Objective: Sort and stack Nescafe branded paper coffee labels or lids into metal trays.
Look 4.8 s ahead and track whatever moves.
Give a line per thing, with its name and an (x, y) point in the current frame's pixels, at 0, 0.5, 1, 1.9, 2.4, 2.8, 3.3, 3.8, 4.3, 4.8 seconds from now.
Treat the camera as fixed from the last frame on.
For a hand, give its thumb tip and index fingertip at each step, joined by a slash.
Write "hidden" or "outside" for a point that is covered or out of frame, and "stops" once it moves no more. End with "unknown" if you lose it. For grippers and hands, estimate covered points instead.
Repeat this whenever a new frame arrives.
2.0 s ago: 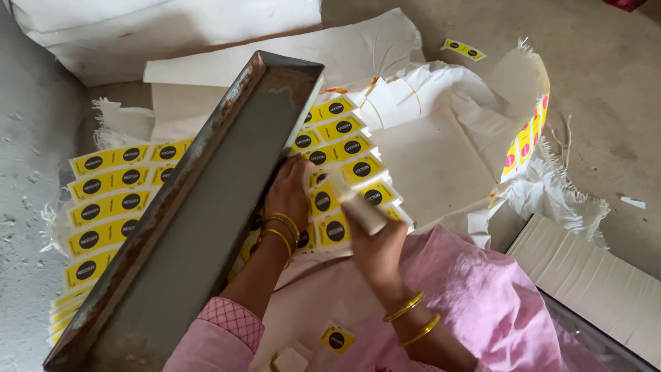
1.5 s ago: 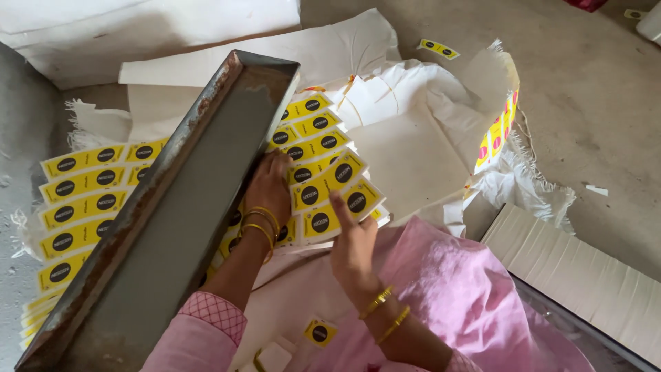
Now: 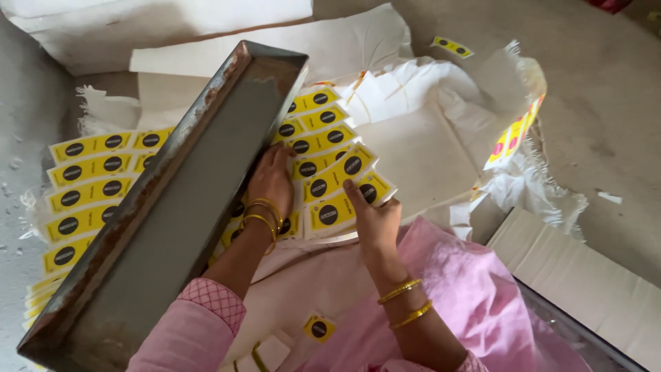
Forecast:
bundle of yellow Nescafe labels: (345, 188) (341, 198) (318, 209) (440, 312) (427, 327) (481, 310) (473, 313) (429, 292) (443, 298) (465, 306)
left hand: (279, 174)/(294, 152) (287, 168)/(294, 153) (285, 166)/(294, 153) (439, 306)/(436, 300) (418, 333)/(407, 307) (469, 324)/(461, 306) (462, 320)/(451, 276) (352, 286)/(352, 246) (389, 311)/(380, 263) (447, 263)/(436, 249)
right hand: (350, 183)/(357, 177) (350, 142)/(374, 163) (299, 143)/(329, 150) (492, 256)/(487, 252) (457, 334)/(457, 321) (479, 322)/(482, 315) (477, 315)/(471, 299) (438, 307)/(443, 286) (442, 308)/(444, 284) (554, 315)/(497, 280)

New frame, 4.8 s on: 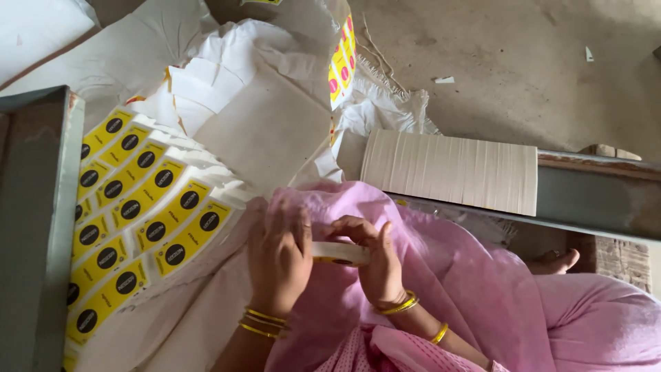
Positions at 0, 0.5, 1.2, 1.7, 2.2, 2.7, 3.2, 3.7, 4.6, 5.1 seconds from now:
bundle of yellow Nescafe labels: (337, 253) (332, 247) (528, 180) (536, 179) hidden hidden hidden hidden hidden hidden
bundle of yellow Nescafe labels: (192, 238) (192, 238) (192, 238) (192, 238) (192, 238) (192, 238) (198, 216) (200, 217) (154, 222) (146, 221)
left hand: (310, 221)/(301, 211) (309, 247)/(318, 232) (509, 187)/(528, 165) (546, 211)/(547, 164) (508, 191)/(514, 140) (253, 217)/(226, 186) (233, 215)/(215, 201) (176, 190)/(187, 160) (152, 187)/(169, 164) (166, 186)/(168, 165)
right hand: (397, 225)/(354, 214) (354, 259)/(351, 235) (539, 188)/(540, 187) (540, 162)/(534, 167) (536, 149)/(524, 157) (465, 158)/(453, 155) (206, 151)/(220, 176) (187, 180)/(208, 177) (162, 211)/(165, 195) (174, 236)/(157, 192)

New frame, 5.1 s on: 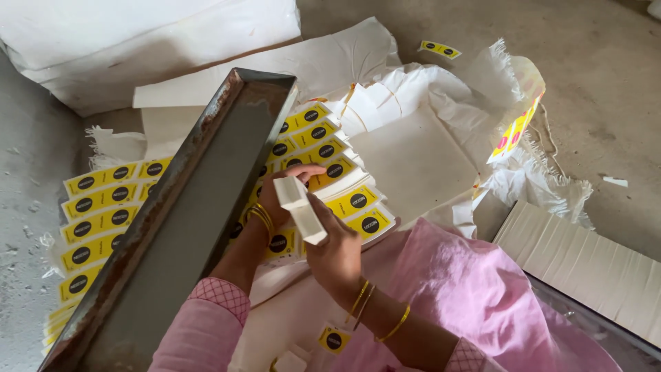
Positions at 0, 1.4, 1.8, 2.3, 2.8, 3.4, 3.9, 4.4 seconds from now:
bundle of yellow Nescafe labels: (301, 210) (335, 221) (309, 215) (323, 223) (335, 219) (339, 228) stops
left hand: (311, 185)/(321, 169) (290, 209)/(282, 183) (285, 215)/(273, 188) (287, 214)/(278, 188) (281, 209)/(272, 183) (282, 209)/(272, 183) (304, 220)/(322, 191) (309, 225)/(332, 194)
right hand: (312, 231)/(317, 190) (324, 177)/(346, 191) (278, 192)/(307, 190) (305, 185)/(325, 192) (337, 178)/(349, 192) (365, 173)/(359, 201) (345, 225)/(346, 225) (343, 223)/(355, 231)

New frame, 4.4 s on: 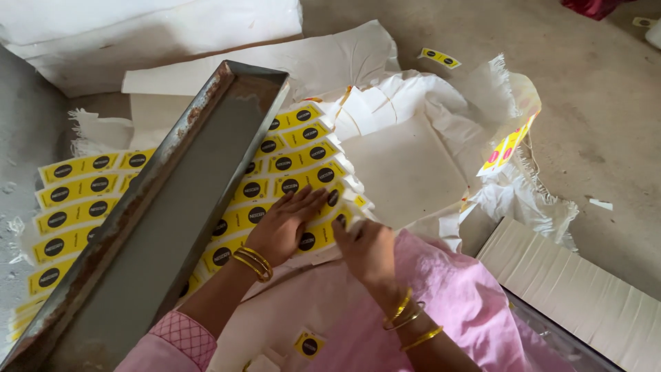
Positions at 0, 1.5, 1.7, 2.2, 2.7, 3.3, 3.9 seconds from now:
bundle of yellow Nescafe labels: (328, 229) (448, 283) (458, 344) (516, 358) (496, 333) (478, 305) (417, 300)
left hand: (300, 223)/(326, 192) (353, 262)/(385, 240) (431, 370)/(443, 318) outside (438, 319)/(432, 299) (424, 313)/(423, 287) (400, 291)/(411, 271)
right hand: (336, 223)/(347, 232) (487, 283)/(469, 267) (498, 363)/(498, 326) outside/(559, 321) (514, 335)/(501, 286) (452, 324)/(475, 278) (421, 315)/(442, 281)

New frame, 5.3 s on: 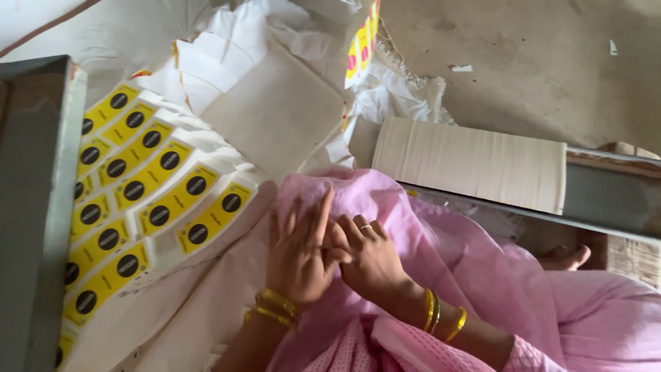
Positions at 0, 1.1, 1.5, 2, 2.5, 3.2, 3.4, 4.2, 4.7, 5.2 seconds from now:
bundle of yellow Nescafe labels: (337, 248) (523, 189) (537, 189) (536, 188) (540, 183) hidden hidden hidden hidden hidden
bundle of yellow Nescafe labels: (215, 219) (215, 219) (215, 219) (215, 219) (215, 219) (215, 219) (215, 219) (216, 209) (179, 202) (140, 225)
left hand: (351, 251)/(326, 191) (541, 159)/(541, 166) (559, 227)/(573, 174) (562, 218)/(565, 167) (552, 235)/(584, 211) (248, 200)/(229, 178) (246, 206)/(229, 179) (205, 193)/(193, 159) (179, 192)/(155, 159) (120, 230)/(99, 205)
right hand: (342, 251)/(335, 233) (535, 191)/(532, 196) (552, 179)/(544, 168) (550, 170)/(533, 169) (541, 179)/(546, 161) (512, 155)/(513, 141) (362, 198)/(348, 176) (234, 197)/(244, 175) (178, 173)/(181, 184) (158, 225)/(151, 199)

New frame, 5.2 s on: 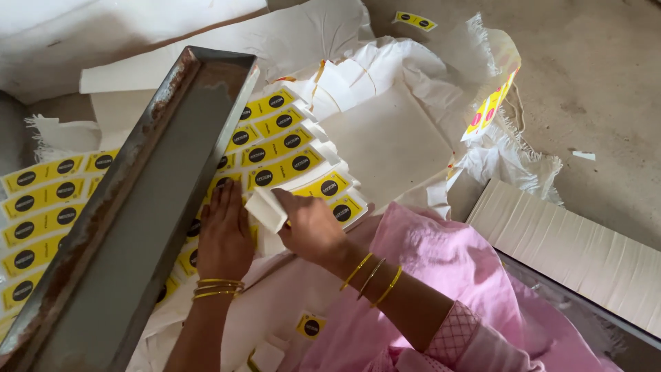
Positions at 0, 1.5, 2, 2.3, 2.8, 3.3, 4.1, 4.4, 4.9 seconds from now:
bundle of yellow Nescafe labels: (268, 210) (468, 261) (494, 280) (505, 289) (519, 299) (487, 302) (410, 314) (439, 307) (434, 291)
left hand: (244, 208)/(235, 182) (221, 229)/(214, 206) (63, 279)/(57, 259) (25, 278)/(29, 253) (29, 270)/(36, 267) (66, 292)/(60, 291) (405, 323)/(398, 276) (415, 307)/(413, 282) (381, 297)/(376, 264)
right hand: (277, 214)/(278, 190) (481, 256)/(484, 221) unknown

